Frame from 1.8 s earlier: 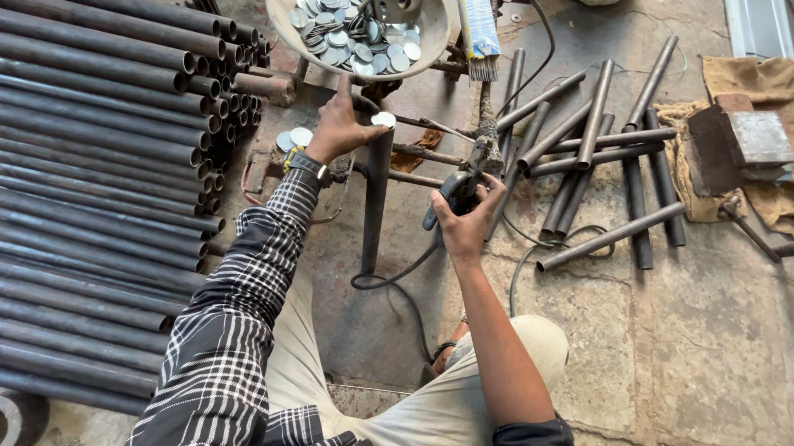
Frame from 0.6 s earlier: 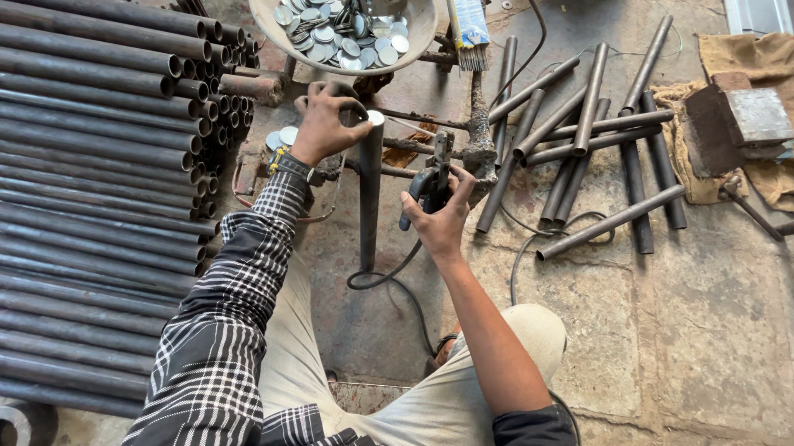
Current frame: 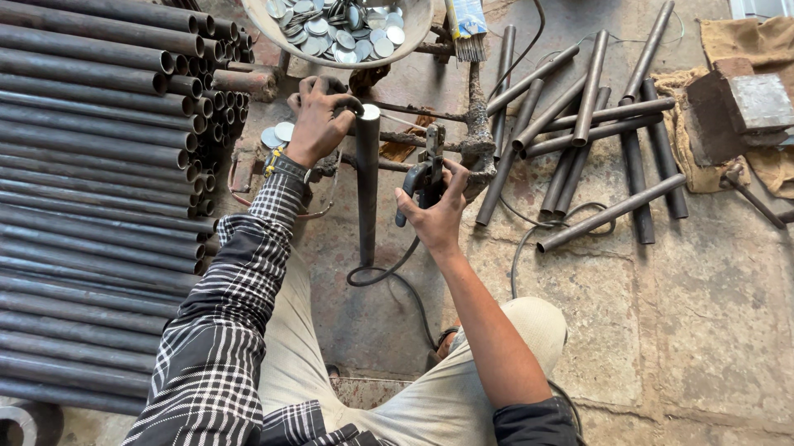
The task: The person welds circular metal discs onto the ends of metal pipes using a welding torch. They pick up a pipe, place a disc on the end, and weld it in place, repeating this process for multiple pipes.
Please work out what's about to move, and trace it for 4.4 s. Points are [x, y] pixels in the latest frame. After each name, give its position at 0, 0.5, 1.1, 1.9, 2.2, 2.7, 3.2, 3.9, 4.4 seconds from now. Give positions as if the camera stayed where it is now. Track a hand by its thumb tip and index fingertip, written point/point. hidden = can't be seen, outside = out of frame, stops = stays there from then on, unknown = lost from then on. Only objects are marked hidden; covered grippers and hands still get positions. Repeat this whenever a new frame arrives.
welding electrode holder: [427, 177] [427, 175] [439, 174] [433, 185] [418, 188] [406, 192] [397, 197] [379, 199] [379, 201]
shiny metal disc: [368, 111] [371, 111] [375, 111] [369, 115] [358, 118] [338, 124] [342, 127] [342, 127] hidden
left hand: [349, 117]/[355, 107] [353, 116]/[358, 102] [350, 196]/[352, 187] [385, 194]/[363, 172] [383, 191]/[370, 174] [376, 198]/[350, 181] [346, 226]/[328, 217] [333, 234]/[325, 230] [329, 233]/[324, 226]
right hand: [398, 189]/[437, 164] [399, 190]/[436, 162] [410, 189]/[457, 166] [402, 196]/[448, 171] [385, 203]/[427, 177] [373, 209]/[414, 177] [360, 217]/[397, 186] [352, 226]/[385, 190] [357, 225]/[386, 185]

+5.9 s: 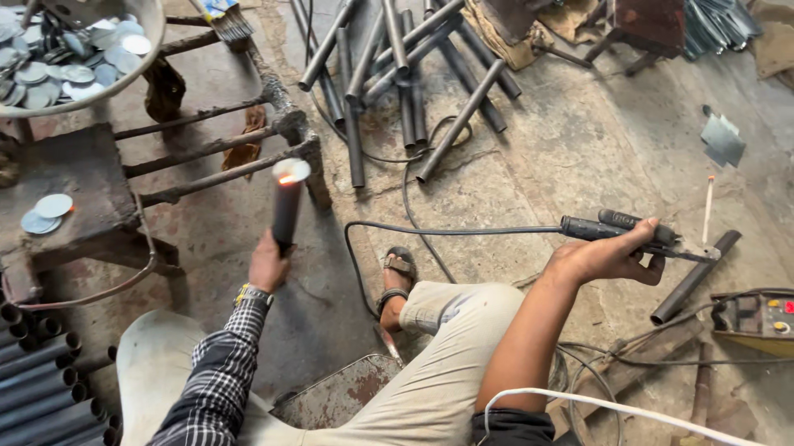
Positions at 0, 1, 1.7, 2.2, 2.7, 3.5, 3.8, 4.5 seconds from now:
welding electrode holder: [627, 234] [480, 158] [234, 245] [298, 199] [287, 201] [337, 184] [354, 181] [366, 187]
dark metal pipe: [284, 223] [430, 100] stops
dark metal pipe: hidden hidden hidden outside outside outside outside [217, 242]
left hand: [295, 245]/[275, 227] [288, 234]/[267, 201] [99, 396]/[84, 409] [124, 391]/[100, 410] [109, 378]/[99, 421] outside [95, 286]/[86, 267] [251, 244]/[213, 232]
right hand: [654, 223]/[662, 246] [490, 151]/[498, 135] [225, 243]/[225, 218] [288, 178]/[292, 182] [276, 195]/[292, 182] [321, 170]/[327, 159] [347, 161]/[354, 154] [351, 179]/[367, 156]

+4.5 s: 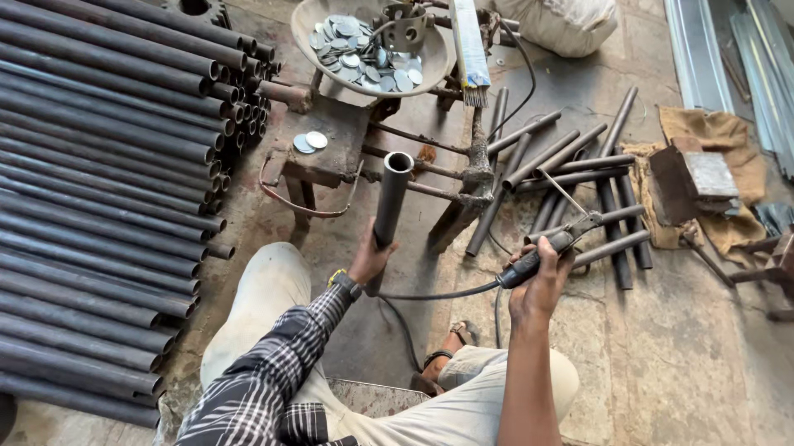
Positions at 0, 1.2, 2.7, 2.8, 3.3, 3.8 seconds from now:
welding electrode holder: [543, 254] [528, 248] [475, 213] [474, 213] [461, 208] [443, 209]
left hand: [397, 241]/[382, 215] [392, 227]/[372, 206] [392, 150]/[390, 127] [396, 153]/[394, 129] [391, 156]/[387, 136] [391, 156]/[385, 143]
right hand: [542, 241]/[556, 234] [515, 250]/[535, 230] [458, 221]/[485, 198] [455, 220]/[486, 197] [438, 215]/[475, 189] [416, 215]/[456, 185]

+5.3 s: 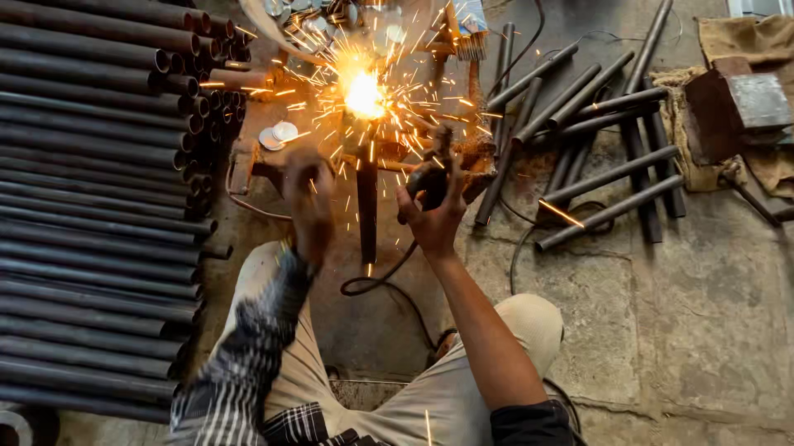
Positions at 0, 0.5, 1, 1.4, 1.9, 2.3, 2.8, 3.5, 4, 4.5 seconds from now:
welding electrode holder: [432, 177] [432, 181] [422, 183] [401, 190] [397, 189] [397, 189] [401, 186] [676, 294] [766, 417] [729, 357]
dark metal pipe: [367, 188] [367, 188] [361, 185] [358, 187] [358, 187] [358, 187] [358, 187] [353, 184] [498, 188] [616, 167]
shiny metal disc: hidden [356, 110] [342, 115] [339, 120] [339, 120] hidden hidden [329, 118] [623, 146] hidden
left hand: [328, 176]/[327, 164] [370, 208]/[349, 188] [376, 201]/[357, 189] [367, 224]/[350, 211] [366, 254]/[356, 251] [366, 254]/[359, 247] [367, 250]/[359, 247] [367, 194]/[343, 179] [475, 218]/[475, 192] [535, 192]/[545, 159]
right hand: [401, 187]/[447, 150] [403, 191]/[451, 160] [391, 196]/[440, 169] [369, 205]/[412, 177] [363, 208]/[405, 178] [362, 208]/[405, 175] [365, 207]/[405, 175] [689, 281]/[712, 310] outside [753, 351]/[759, 382]

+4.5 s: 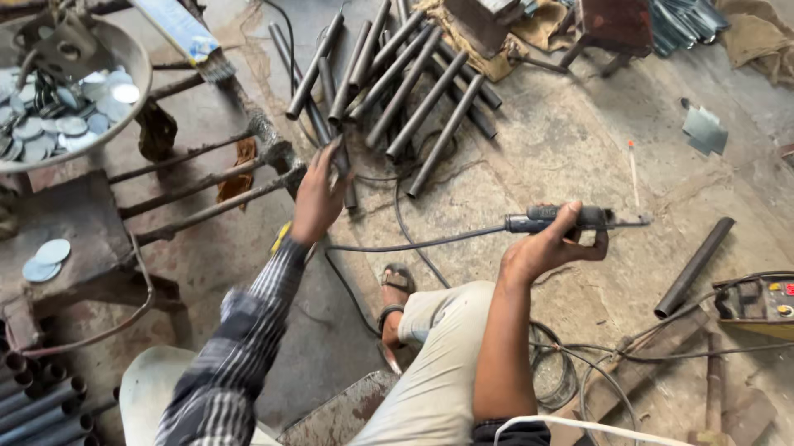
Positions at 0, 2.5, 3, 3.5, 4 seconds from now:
welding electrode holder: [568, 221] [425, 152] [441, 161] [476, 182] [447, 182]
dark metal pipe: hidden outside outside [219, 226] [230, 242]
left hand: [349, 175]/[335, 142] outside outside [253, 266]/[210, 252] [254, 263]/[221, 258]
right hand: [577, 206]/[600, 225] [416, 150]/[469, 153] [430, 149]/[474, 147] [468, 167]/[506, 172] [433, 171]/[478, 168]

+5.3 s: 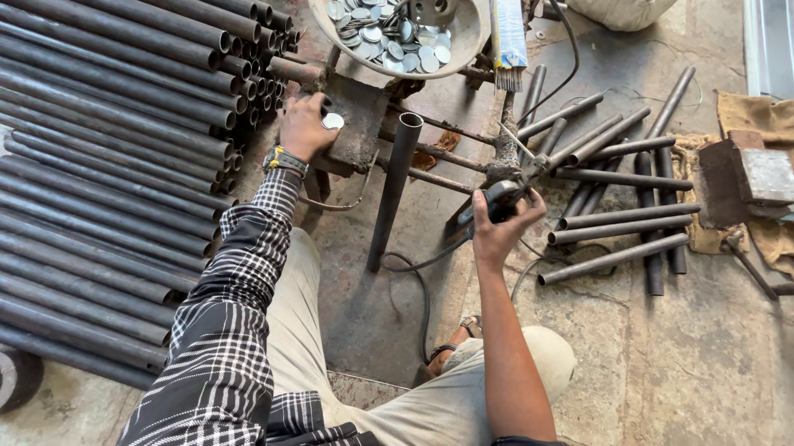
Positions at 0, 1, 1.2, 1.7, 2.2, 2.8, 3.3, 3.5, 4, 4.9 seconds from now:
welding electrode holder: [500, 198] [488, 186] [490, 186] [485, 183] [477, 179] [469, 180] [465, 177] stops
shiny metal disc: [333, 121] [336, 118] [336, 116] [345, 103] [421, 112] [419, 111] [419, 109] [420, 109] [420, 109] hidden
left hand: [336, 130]/[322, 100] [336, 113]/[315, 82] [333, 107]/[320, 94] [351, 112]/[332, 96] [415, 118]/[413, 104] [411, 119]/[411, 105] [411, 116]/[408, 103] [403, 116]/[404, 109] [397, 108]/[402, 104] [382, 138]/[383, 126]
right hand: [475, 195]/[530, 191] [461, 185]/[513, 178] [462, 186]/[513, 178] [454, 185]/[503, 176] [448, 185]/[498, 170] [439, 186]/[487, 170] [432, 187]/[477, 170] [433, 188]/[478, 170] [429, 187]/[474, 169] [429, 186]/[470, 164]

